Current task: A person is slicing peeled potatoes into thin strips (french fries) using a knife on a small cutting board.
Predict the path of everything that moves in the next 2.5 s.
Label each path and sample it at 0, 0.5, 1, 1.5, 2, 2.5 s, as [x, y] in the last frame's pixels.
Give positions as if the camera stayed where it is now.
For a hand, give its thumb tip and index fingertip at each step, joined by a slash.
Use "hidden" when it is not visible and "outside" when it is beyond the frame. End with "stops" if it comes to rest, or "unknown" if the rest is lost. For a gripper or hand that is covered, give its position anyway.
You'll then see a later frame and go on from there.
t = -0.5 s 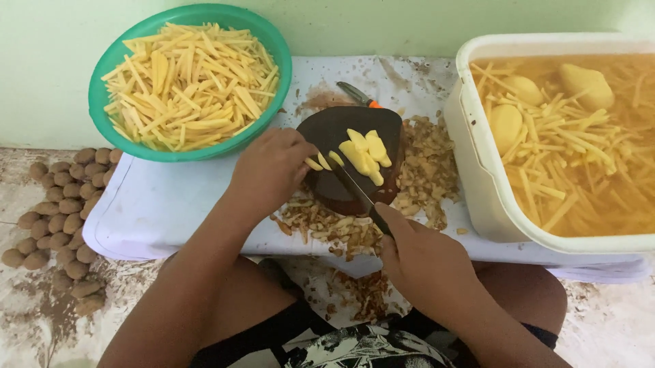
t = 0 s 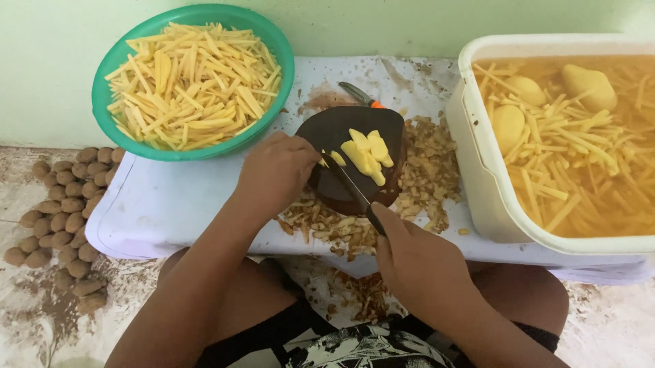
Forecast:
black-handled kitchen knife: [355, 191] [355, 188] [346, 188] [341, 187] [347, 187] [363, 181]
small potato slice: [322, 163] [322, 160] [325, 173] stops
left hand: [310, 161]/[314, 158] [319, 171]/[316, 155] [323, 187]/[318, 170] [322, 188]/[318, 170] [324, 188]/[321, 170] [332, 184]/[328, 158]
right hand: [384, 245]/[382, 207] [379, 237]/[380, 199] [367, 239]/[368, 198] [363, 248]/[362, 201] [371, 232]/[372, 197] [390, 230]/[390, 190]

